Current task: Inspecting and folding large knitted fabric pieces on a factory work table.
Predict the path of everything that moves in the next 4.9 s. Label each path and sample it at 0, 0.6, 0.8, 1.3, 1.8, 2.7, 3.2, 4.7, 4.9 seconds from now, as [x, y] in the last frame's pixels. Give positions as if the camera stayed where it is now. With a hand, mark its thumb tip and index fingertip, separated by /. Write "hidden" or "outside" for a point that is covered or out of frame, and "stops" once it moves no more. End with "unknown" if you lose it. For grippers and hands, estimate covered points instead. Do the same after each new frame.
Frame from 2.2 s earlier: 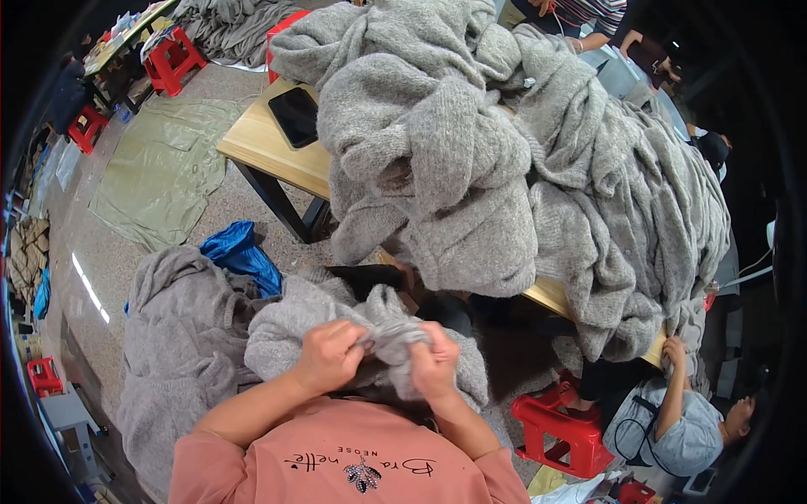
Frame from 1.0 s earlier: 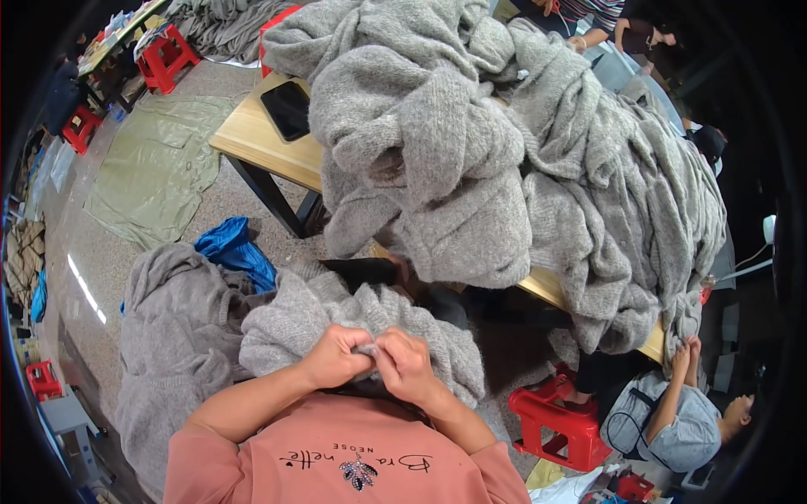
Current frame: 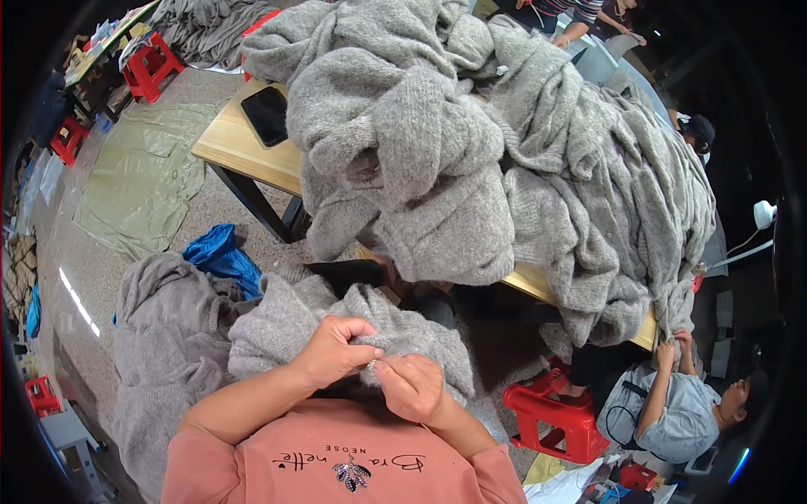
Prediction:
left hand: [377, 353]/[379, 345] [364, 360]/[365, 354] [361, 362]/[365, 357] [349, 357]/[361, 352] [352, 353]/[358, 350] [356, 348]/[357, 343] [358, 352]/[356, 350] [333, 312]/[335, 312] [360, 330]/[361, 328]
right hand: [384, 372]/[379, 364] [383, 359]/[377, 354] [385, 365]/[377, 355] [380, 362]/[376, 352] [382, 356]/[379, 351] [396, 354]/[398, 337] [374, 346]/[374, 343] [420, 365]/[420, 350] [404, 390]/[391, 377]

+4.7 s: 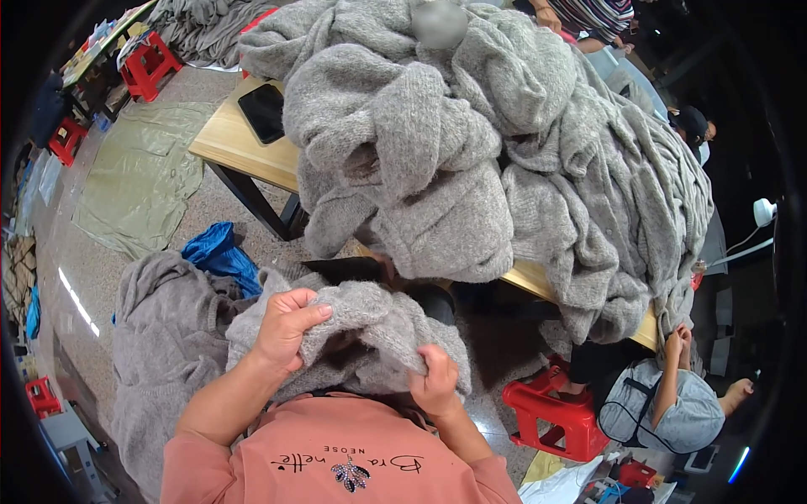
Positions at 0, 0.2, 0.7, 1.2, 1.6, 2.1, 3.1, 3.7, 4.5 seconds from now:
grey knitted garment: [353, 323] [363, 329] [353, 319] [349, 319] [348, 319] [347, 318] [357, 327] [373, 326] [352, 319]
left hand: [329, 310]/[331, 309] [357, 327]/[358, 325] [366, 352]/[368, 352] [361, 361]/[361, 352] [351, 355]/[358, 351] [351, 347]/[353, 342] [347, 315]/[351, 308] [368, 339]/[370, 335] [371, 357]/[371, 361]
right hand: [417, 362]/[417, 347] [402, 388]/[388, 374] [381, 363]/[379, 356] [379, 360]/[371, 353] [371, 359]/[367, 348] [384, 342]/[382, 334] [376, 358]/[391, 351] [365, 401]/[353, 393] [383, 370]/[378, 362]

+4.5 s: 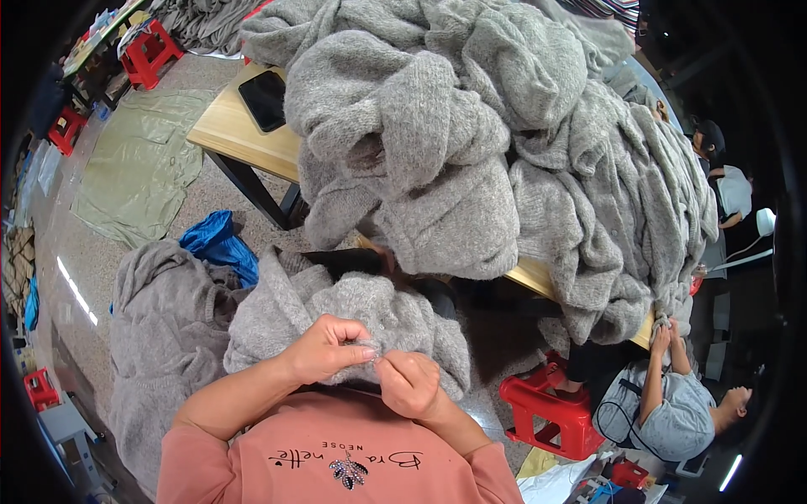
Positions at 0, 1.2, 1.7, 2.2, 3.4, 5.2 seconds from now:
grey knitted garment: [387, 105] [387, 105] [387, 105] [387, 105] hidden [450, 80]
left hand: [372, 355]/[372, 359] [354, 342]/[358, 339] [355, 350]/[357, 342] [292, 284]/[288, 284] unknown
right hand: [384, 368]/[380, 361] [377, 354]/[370, 342] [382, 348]/[382, 339] [372, 340]/[375, 322] [344, 357]/[339, 349] [378, 347]/[379, 340]

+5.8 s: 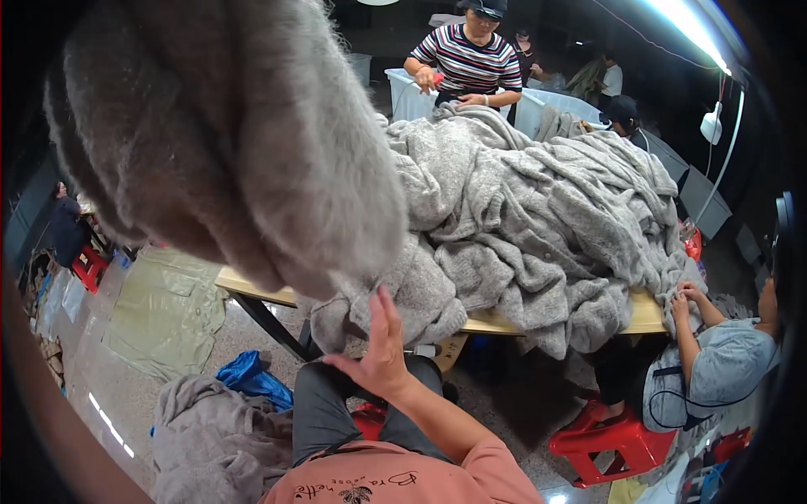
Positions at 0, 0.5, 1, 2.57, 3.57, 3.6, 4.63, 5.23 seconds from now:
grey knitted garment: [233, 145] [114, 255] [175, 368] [450, 466] stops
grey knitted garment: [406, 300] [406, 300] [406, 300] [403, 394] [385, 399] [386, 401] [293, 381] [162, 355]
right hand: [332, 356]/[374, 298] [265, 334]/[297, 260] [273, 342]/[256, 317] [467, 422]/[461, 417] [483, 386]/[483, 385] [476, 389]/[478, 387] [395, 403]/[387, 386] [385, 410]/[382, 390]

